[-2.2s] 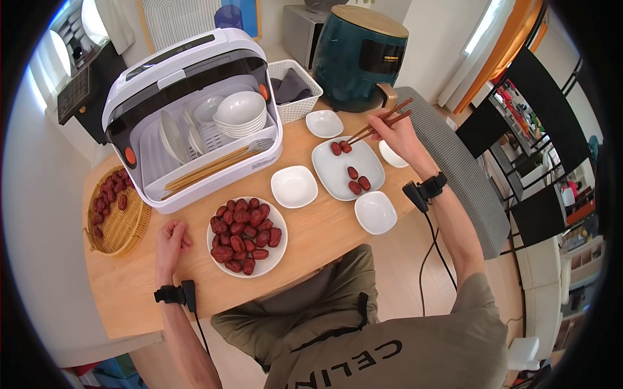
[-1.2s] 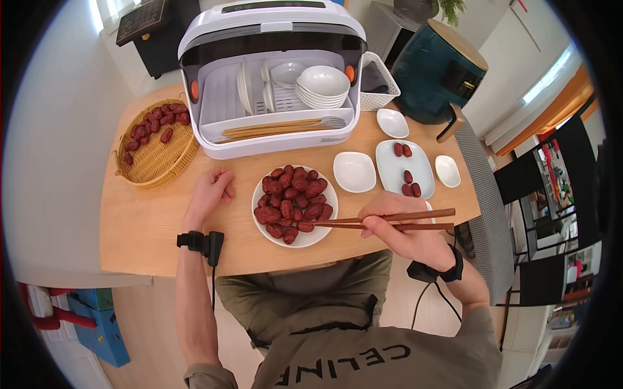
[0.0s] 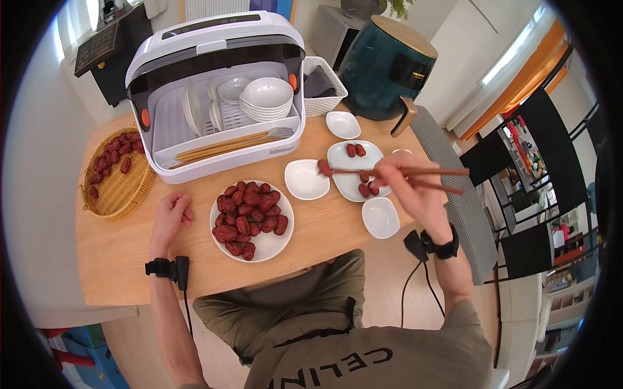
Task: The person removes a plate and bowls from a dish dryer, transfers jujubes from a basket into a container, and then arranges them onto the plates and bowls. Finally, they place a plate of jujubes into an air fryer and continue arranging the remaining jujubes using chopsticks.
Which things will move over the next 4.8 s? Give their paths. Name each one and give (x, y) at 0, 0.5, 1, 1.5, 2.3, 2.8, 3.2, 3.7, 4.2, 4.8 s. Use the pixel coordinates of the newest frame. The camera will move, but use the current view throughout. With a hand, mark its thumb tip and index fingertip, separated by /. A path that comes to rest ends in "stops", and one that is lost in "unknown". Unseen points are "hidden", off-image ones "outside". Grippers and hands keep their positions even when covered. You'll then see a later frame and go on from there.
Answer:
brown wooden chopsticks: (399, 176) (402, 157) (397, 157) (406, 159) (403, 158) (401, 156) (406, 161) (401, 167) (403, 169) (369, 207)
red jujube: (324, 167) (362, 158) stops
right hand: (383, 171)/(379, 171) (394, 152)/(393, 152) (388, 154)/(386, 154) (399, 153)/(397, 155) (395, 152)/(392, 153) (394, 149)/(391, 152) (400, 154)/(397, 156) (393, 161)/(393, 163) (395, 162)/(394, 164) (360, 203)/(356, 205)

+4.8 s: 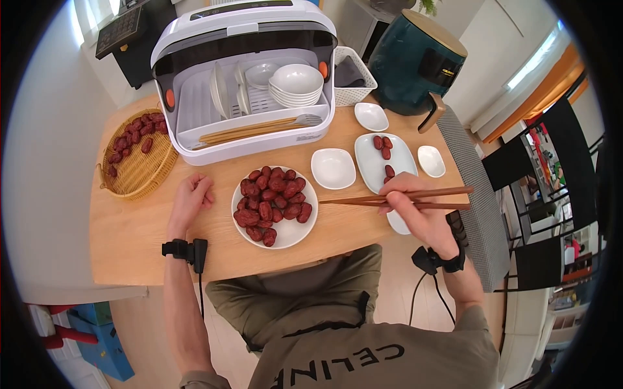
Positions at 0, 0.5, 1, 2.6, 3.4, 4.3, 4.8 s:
brown wooden chopsticks: (397, 200) (360, 189) (359, 190) (451, 152) (447, 155) stops
red jujube: (297, 197) (297, 197) (296, 199) (403, 151) (403, 156) stops
right hand: (389, 195)/(385, 197) (345, 184)/(343, 187) (344, 183)/(340, 187) (450, 142)/(443, 144) (445, 145)/(441, 147) stops

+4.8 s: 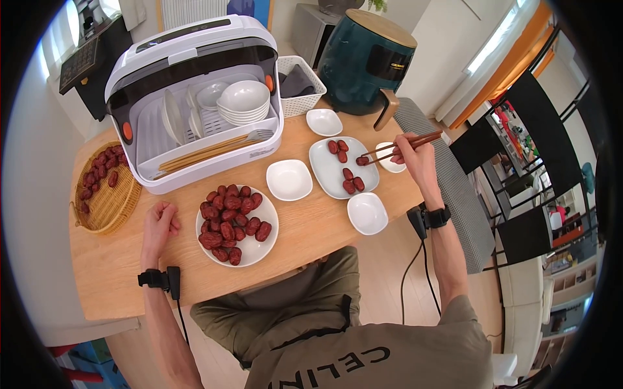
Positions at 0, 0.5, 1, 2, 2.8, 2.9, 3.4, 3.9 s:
brown wooden chopsticks: (402, 148) (402, 148) (400, 145) (402, 147) (278, 174) (276, 174) (330, 166) (418, 160)
red jujube: (244, 192) (244, 192) (244, 192) (244, 192) (244, 192) (244, 191) (269, 173) (370, 165)
right hand: (400, 136)/(396, 145) (399, 137)/(395, 145) (397, 136)/(393, 142) (398, 137)/(394, 141) (263, 176)/(266, 173) (260, 177)/(264, 175) (320, 160)/(317, 159) (419, 148)/(414, 152)

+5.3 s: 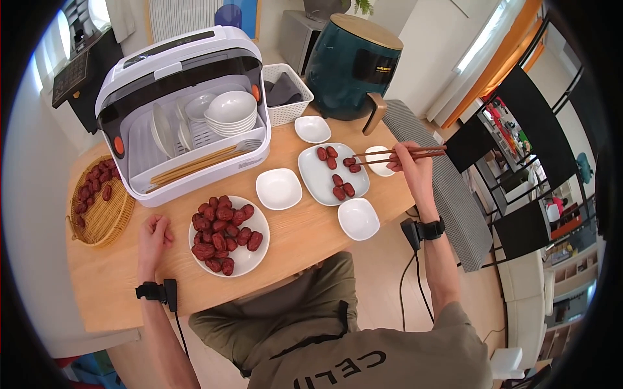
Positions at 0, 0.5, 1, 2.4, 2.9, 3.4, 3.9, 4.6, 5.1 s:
brown wooden chopsticks: (400, 155) (387, 151) (390, 148) (406, 147) (294, 213) (257, 230) (297, 214) (382, 139) (371, 136)
red jujube: (349, 161) (349, 161) (346, 155) (377, 158) stops
red jujube: (232, 230) (232, 230) (232, 230) (232, 230) (232, 230) (232, 230) (239, 222) (353, 157) (348, 157)
right hand: (398, 146)/(393, 149) (383, 145)/(378, 149) (387, 140)/(381, 143) (403, 136)/(398, 142) (283, 213)/(281, 212) (240, 238)/(239, 230) (286, 209)/(283, 208) (376, 133)/(377, 140) (366, 131)/(367, 136)

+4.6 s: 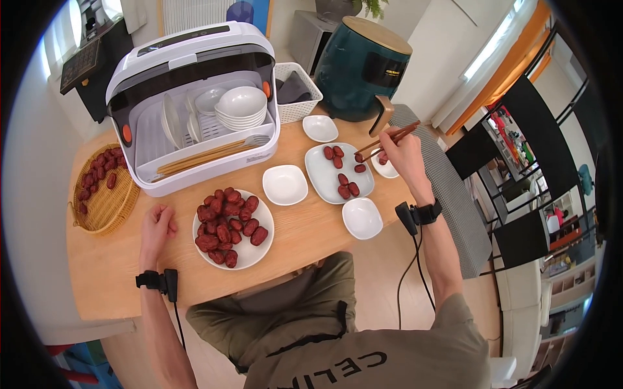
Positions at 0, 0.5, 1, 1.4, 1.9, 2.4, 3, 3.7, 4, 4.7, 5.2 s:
brown wooden chopsticks: (388, 140) (378, 137) (386, 139) (383, 138) (377, 126) (372, 130) (381, 132) (388, 136) (387, 139) (385, 145) (276, 207)
right hand: (384, 134)/(383, 141) (373, 132)/(374, 137) (381, 132)/(380, 136) (379, 131)/(378, 137) (372, 119)/(374, 126) (366, 123)/(369, 129) (376, 123)/(378, 133) (382, 128)/(382, 137) (380, 133)/(381, 141) (377, 135)/(376, 144) (254, 220)/(254, 211)

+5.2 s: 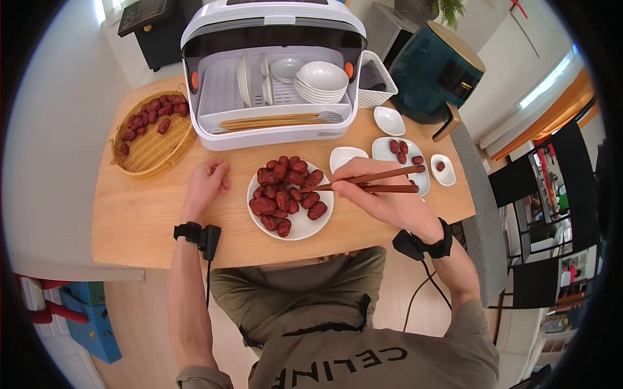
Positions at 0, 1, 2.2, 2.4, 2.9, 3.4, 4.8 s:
brown wooden chopsticks: (362, 183) (352, 198) (461, 160) (462, 154) (447, 150) (444, 151) (447, 155)
red jujube: (292, 206) (292, 206) (401, 162) (421, 162) (416, 165) stops
right hand: (338, 191)/(337, 182) (330, 198)/(332, 194) (452, 153)/(449, 155) (452, 147)/(451, 149) (444, 144)/(441, 148) (439, 147)/(437, 154) (443, 149)/(441, 154)

